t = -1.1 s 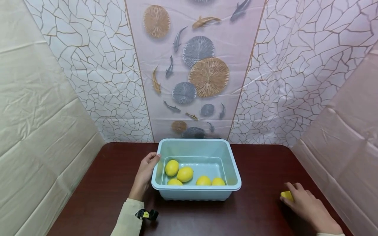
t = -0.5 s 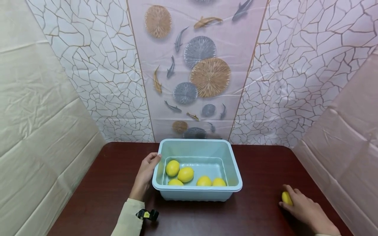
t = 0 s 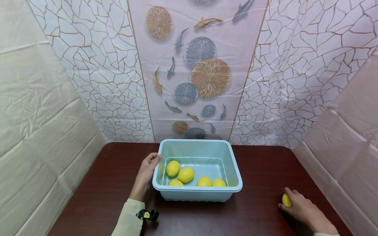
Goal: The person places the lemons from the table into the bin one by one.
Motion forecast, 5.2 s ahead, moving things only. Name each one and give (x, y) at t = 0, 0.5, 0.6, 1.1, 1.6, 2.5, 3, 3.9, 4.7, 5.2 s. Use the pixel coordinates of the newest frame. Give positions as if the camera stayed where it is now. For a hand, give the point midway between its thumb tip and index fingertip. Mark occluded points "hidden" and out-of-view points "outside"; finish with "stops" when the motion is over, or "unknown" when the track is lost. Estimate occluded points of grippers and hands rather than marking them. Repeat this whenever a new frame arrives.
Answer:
yellow lemon: (288, 200) (286, 197) (285, 196) (279, 183) (265, 168) (231, 154) (221, 156) (211, 167) (212, 173) (209, 173)
right hand: (284, 198) (285, 197) (284, 194) (275, 180) (263, 166) (231, 154) (221, 157) (213, 168) (214, 172) (211, 172)

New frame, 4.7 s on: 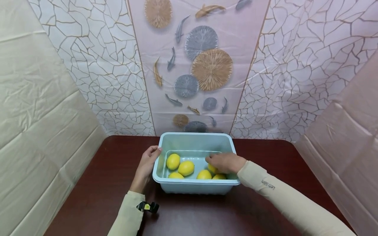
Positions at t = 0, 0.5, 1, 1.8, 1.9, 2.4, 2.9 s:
left hand: (166, 148) (166, 148) (165, 148) (165, 147) (165, 147) (158, 142) (170, 149)
right hand: (215, 166) (212, 166) (208, 157) (228, 151) (228, 150) (241, 144) (237, 152)

